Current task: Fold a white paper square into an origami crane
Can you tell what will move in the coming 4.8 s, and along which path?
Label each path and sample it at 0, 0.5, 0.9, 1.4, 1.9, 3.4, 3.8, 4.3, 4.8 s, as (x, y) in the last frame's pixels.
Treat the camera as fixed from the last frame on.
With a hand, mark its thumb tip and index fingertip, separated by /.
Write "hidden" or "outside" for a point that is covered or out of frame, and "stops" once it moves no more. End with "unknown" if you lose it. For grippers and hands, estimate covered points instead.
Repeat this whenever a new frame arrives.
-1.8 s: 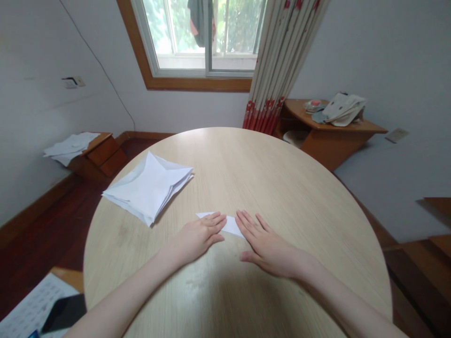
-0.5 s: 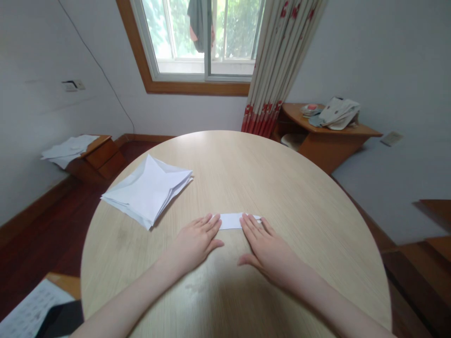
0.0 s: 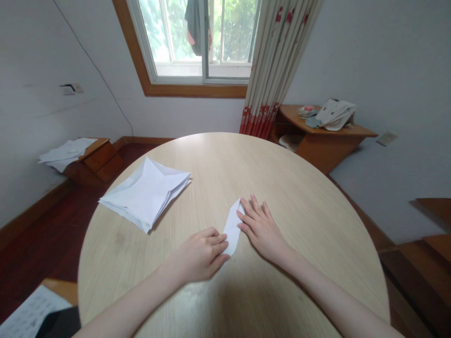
left hand: (229, 255)/(228, 253) (223, 243)/(231, 238) (222, 244)/(231, 235) (223, 242)/(231, 235) (223, 234)/(228, 236) (225, 229)/(222, 229) (224, 227)/(220, 232) (222, 226)/(219, 230) (222, 225)/(217, 226)
right hand: (240, 223)/(234, 213) (237, 226)/(225, 216) (240, 230)/(227, 229) (242, 237)/(225, 233) (238, 240)/(226, 230) (233, 225)/(230, 225) (234, 225)/(232, 227) (233, 225)/(234, 230) (233, 225)/(225, 214)

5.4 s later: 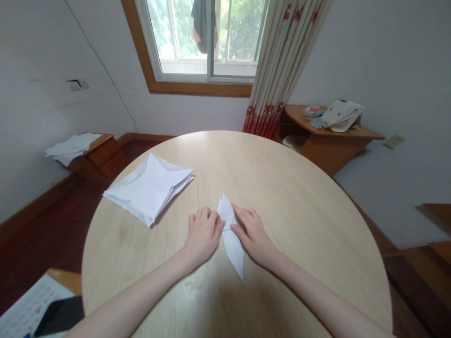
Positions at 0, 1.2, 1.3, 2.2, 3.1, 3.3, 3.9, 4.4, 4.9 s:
white folded paper crane: (229, 232) (229, 235) (230, 236) (230, 233) (231, 229) (231, 231) (232, 235) (235, 225) (238, 221)
left hand: (222, 221)/(219, 225) (224, 226)/(219, 236) (225, 226)/(219, 234) (225, 231)/(223, 211) (224, 228)/(226, 226) (227, 229)/(227, 228) (227, 231)/(228, 236) (225, 225)/(225, 229) (227, 227)/(226, 229)
right hand: (233, 224)/(228, 206) (234, 223)/(233, 228) (234, 224)/(232, 229) (232, 225)/(229, 220) (237, 223)/(238, 227) (238, 223)/(239, 228) (239, 223)/(239, 231) (253, 215)/(254, 210) (240, 218)/(238, 225)

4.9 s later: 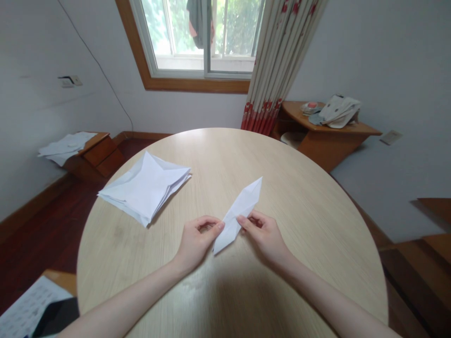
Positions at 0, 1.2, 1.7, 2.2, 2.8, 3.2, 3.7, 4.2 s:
white folded paper crane: (235, 219) (231, 231) (231, 228) (234, 237) (229, 230) (228, 229) (226, 226) (226, 216)
left hand: (225, 225)/(224, 227) (228, 229)/(223, 235) (226, 226)/(224, 234) (217, 234)/(227, 231) (218, 225)/(227, 222) (219, 226)/(226, 227) (219, 227)/(221, 226) (223, 226)/(218, 229)
right hand: (238, 217)/(236, 223) (234, 230)/(245, 240) (234, 226)/(239, 235) (250, 231)/(235, 233) (245, 223)/(230, 223) (237, 224)/(228, 226) (238, 225)/(231, 226) (231, 222)/(235, 232)

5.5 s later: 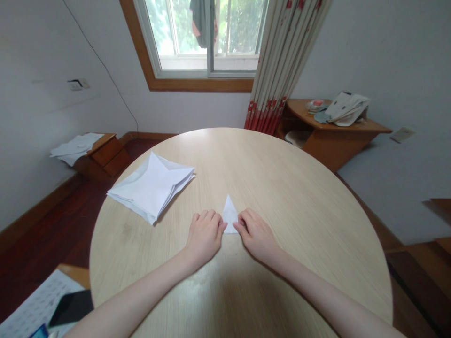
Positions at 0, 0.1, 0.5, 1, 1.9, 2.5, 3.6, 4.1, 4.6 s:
white folded paper crane: (230, 218) (230, 218) (230, 218) (232, 219) (233, 219) (233, 216) (240, 213) (237, 215) (236, 213)
left hand: (224, 222)/(220, 228) (225, 222)/(220, 226) (226, 223)/(227, 218) (227, 227)/(234, 219) (228, 229)/(233, 222) (227, 226)/(232, 220) (236, 234)/(234, 224) (239, 236)/(233, 226) (235, 232)/(232, 222)
right hand: (237, 223)/(239, 227) (239, 223)/(237, 221) (241, 222)/(232, 203) (238, 223)/(228, 208) (236, 224)/(227, 208) (249, 210)/(240, 208) (238, 224)/(235, 227) (237, 226)/(232, 227) (239, 224)/(237, 232)

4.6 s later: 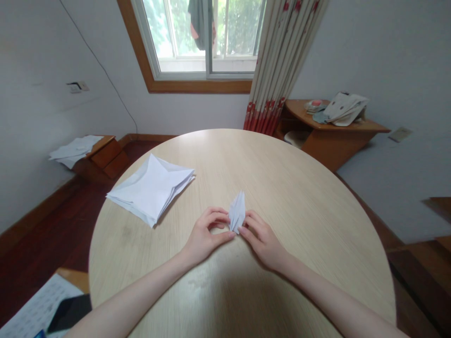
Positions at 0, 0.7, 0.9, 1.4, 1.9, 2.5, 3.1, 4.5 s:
white folded paper crane: (237, 214) (233, 220) (234, 223) (237, 230) (237, 233) (236, 228) (234, 229) (239, 233)
left hand: (235, 234)/(233, 223) (231, 227)/(229, 221) (232, 226)/(229, 225) (233, 228)/(232, 234) (235, 233)/(228, 238) (228, 226)/(224, 224) (230, 226)/(233, 231) (235, 236)/(236, 239)
right hand: (239, 226)/(237, 233) (240, 227)/(242, 240) (239, 225)/(242, 221) (237, 229)/(245, 236) (239, 225)/(241, 231) (241, 223)/(238, 225) (237, 238)/(235, 232) (240, 230)/(245, 243)

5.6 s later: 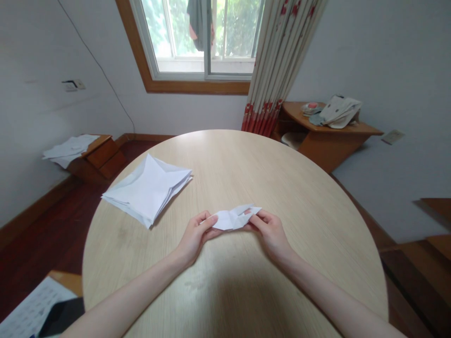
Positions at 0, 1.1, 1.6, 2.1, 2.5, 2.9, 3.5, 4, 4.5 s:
white folded paper crane: (233, 219) (234, 212) (224, 215) (229, 223) (232, 226) (233, 227) (232, 222) (234, 226) (232, 232)
left hand: (220, 216)/(210, 227) (216, 211)/(216, 217) (210, 207)/(206, 209) (223, 218)/(214, 212) (224, 220)/(217, 216) (221, 218)/(215, 216) (209, 211)/(211, 204) (223, 231)/(224, 221) (220, 222)/(222, 226)
right hand: (245, 213)/(240, 214) (253, 204)/(251, 208) (243, 218)/(247, 215) (239, 224)/(242, 216) (240, 224)/(239, 223) (242, 229)/(244, 231) (240, 222)/(242, 229) (240, 221)/(237, 233) (239, 229)/(242, 219)

